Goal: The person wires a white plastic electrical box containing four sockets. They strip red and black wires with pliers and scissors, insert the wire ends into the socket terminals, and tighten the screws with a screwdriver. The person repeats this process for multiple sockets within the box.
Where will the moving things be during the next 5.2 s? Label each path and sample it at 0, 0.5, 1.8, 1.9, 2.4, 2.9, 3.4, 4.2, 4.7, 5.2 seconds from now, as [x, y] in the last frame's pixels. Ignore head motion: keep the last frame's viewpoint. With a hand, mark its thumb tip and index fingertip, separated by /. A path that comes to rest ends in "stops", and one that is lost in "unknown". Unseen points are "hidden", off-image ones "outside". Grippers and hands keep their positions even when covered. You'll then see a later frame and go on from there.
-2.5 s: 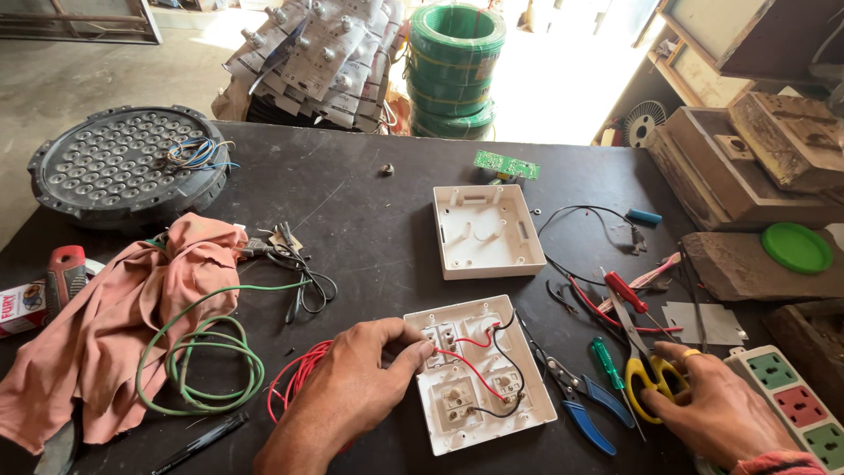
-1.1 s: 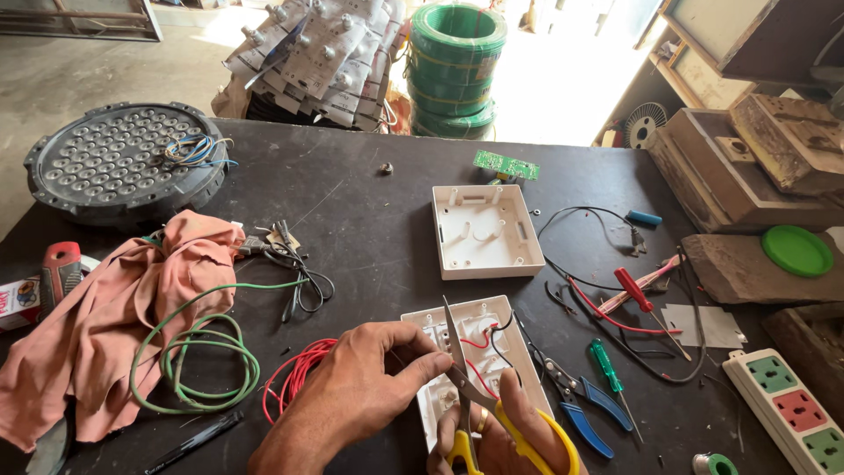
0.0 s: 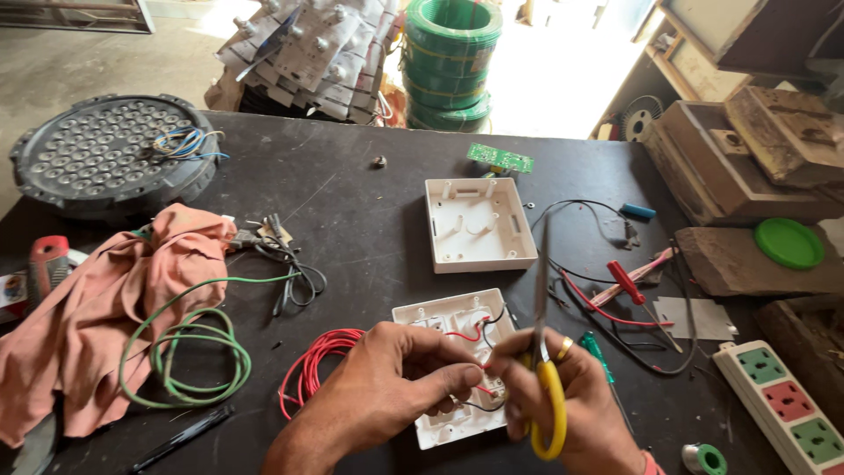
yellow-handled scissors: [542, 363] [610, 352] [637, 348] stops
blue-handled wire stripper: [566, 386] [566, 386] [557, 355] [531, 372] [527, 365] [533, 368] [529, 362] [610, 332] [538, 338] [539, 342]
coil of red wire: [320, 373] [390, 380] [343, 371] [343, 371] [353, 367] [355, 368] [359, 368] [370, 376] stops
left hand: [479, 375]/[484, 376] [422, 292]/[422, 299] [469, 333]/[469, 328] [474, 332]/[472, 331] [489, 349]/[487, 342] [487, 343]/[487, 340] [500, 337]/[496, 336] [503, 338]/[500, 338] [513, 332]/[513, 330] [517, 335]/[512, 327]
right hand: [507, 364]/[497, 355] [567, 341]/[610, 323] [534, 360]/[523, 353] [514, 376]/[520, 357] [508, 368]/[514, 328] [512, 368]/[518, 320] [515, 358]/[523, 343] [635, 302]/[602, 303] [538, 342]/[525, 320] [533, 348]/[527, 319]

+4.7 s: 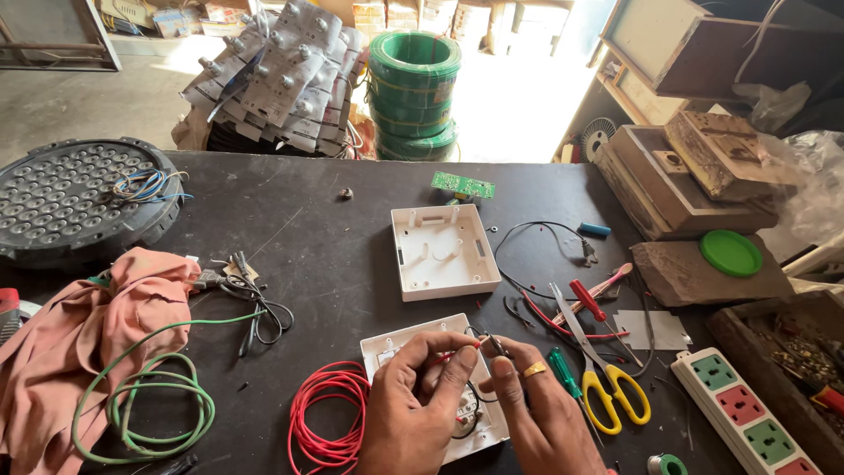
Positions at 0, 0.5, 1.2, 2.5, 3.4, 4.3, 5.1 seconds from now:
blue-handled wire stripper: [498, 359] [499, 363] [502, 343] [490, 362] [561, 315] [544, 365] [544, 365]
coil of red wire: [331, 414] [334, 415] [336, 418] [327, 418] [303, 423] [283, 420] [280, 414]
left hand: [472, 356]/[473, 353] [477, 358]/[473, 350] [489, 360]/[483, 349] [469, 361]/[464, 344] [439, 357]/[433, 348] [444, 390]/[437, 384] [427, 404]/[432, 380]
right hand: [499, 363]/[488, 340] [494, 370]/[489, 340] [512, 350]/[510, 352] [492, 375]/[485, 349] [563, 323]/[556, 331] [469, 397]/[464, 381] [478, 389]/[455, 387]

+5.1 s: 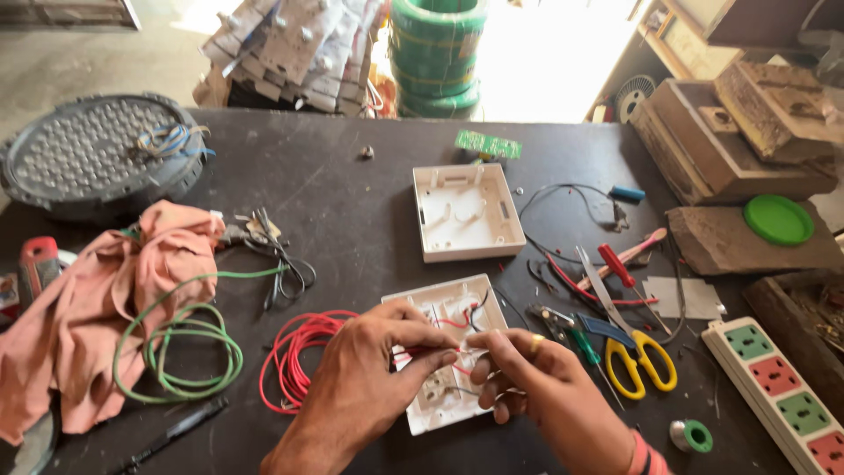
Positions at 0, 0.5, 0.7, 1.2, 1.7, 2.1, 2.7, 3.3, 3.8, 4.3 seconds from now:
left hand: [448, 357]/[452, 334] [459, 359]/[465, 334] [452, 356]/[461, 333] [459, 364]/[465, 339] [459, 355]/[460, 339] [455, 356]/[461, 334] [465, 355]/[470, 331] [458, 349]/[463, 329] [459, 362]/[467, 340] [418, 381]/[410, 375]
right hand: [498, 345]/[475, 344] [484, 358]/[475, 357] [488, 349]/[472, 367] [488, 358]/[480, 363] [479, 363]/[476, 334] [485, 359]/[469, 348] [488, 350]/[486, 342] [499, 340]/[479, 341] [495, 348]/[478, 345] [468, 419]/[471, 396]

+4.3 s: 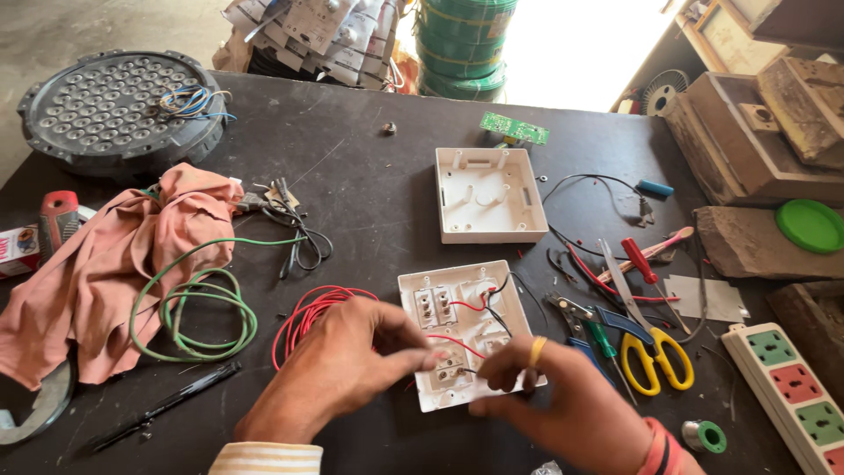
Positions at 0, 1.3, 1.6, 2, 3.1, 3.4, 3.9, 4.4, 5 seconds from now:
coil of red wire: [316, 327] [300, 338] stops
left hand: [436, 359]/[427, 352] [418, 362]/[419, 351] [423, 364]/[420, 353] [426, 360]/[421, 352] [428, 363]/[425, 351] stops
right hand: [482, 400]/[486, 378] [452, 368]/[445, 348] [454, 368]/[446, 350] [454, 367]/[448, 349] [458, 367]/[443, 353] [457, 370]/[443, 351] [452, 371]/[440, 350] [457, 373]/[448, 354] [453, 368]/[441, 349]

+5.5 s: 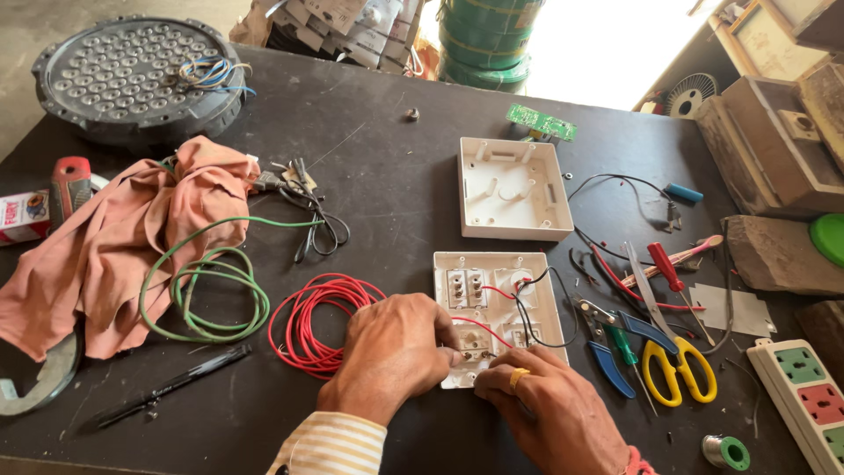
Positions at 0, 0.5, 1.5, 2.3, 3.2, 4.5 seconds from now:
right hand: [496, 403]/[484, 390] [491, 399]/[478, 383] [498, 364]/[492, 345] [485, 370]/[478, 349] [486, 366]/[480, 348] [492, 361]/[475, 339]

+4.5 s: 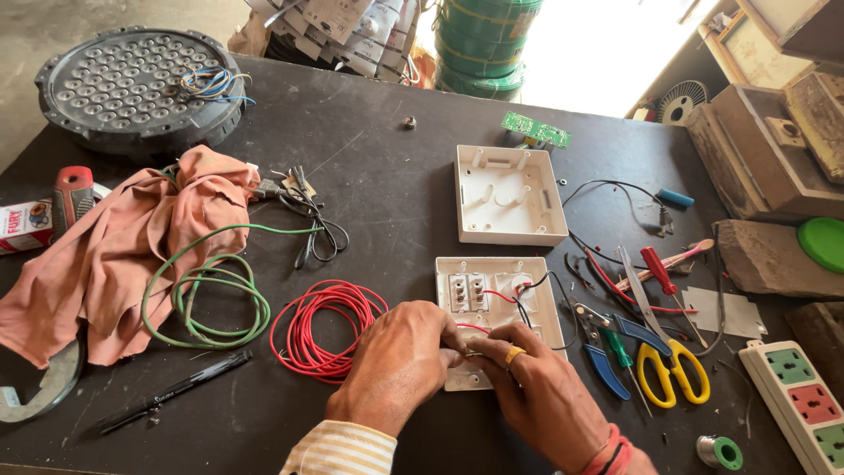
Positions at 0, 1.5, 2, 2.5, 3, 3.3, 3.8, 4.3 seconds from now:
red-handled screwdriver: [661, 276] [641, 270] [626, 284] [535, 332] [518, 336] [515, 337] [512, 337] [501, 344]
right hand: [489, 366]/[472, 345] [648, 287]/[657, 268] [615, 314]/[642, 258] [525, 349]/[549, 299] [528, 351]/[531, 301] [504, 349]/[516, 300] [506, 340]/[506, 293] [501, 354]/[495, 303]

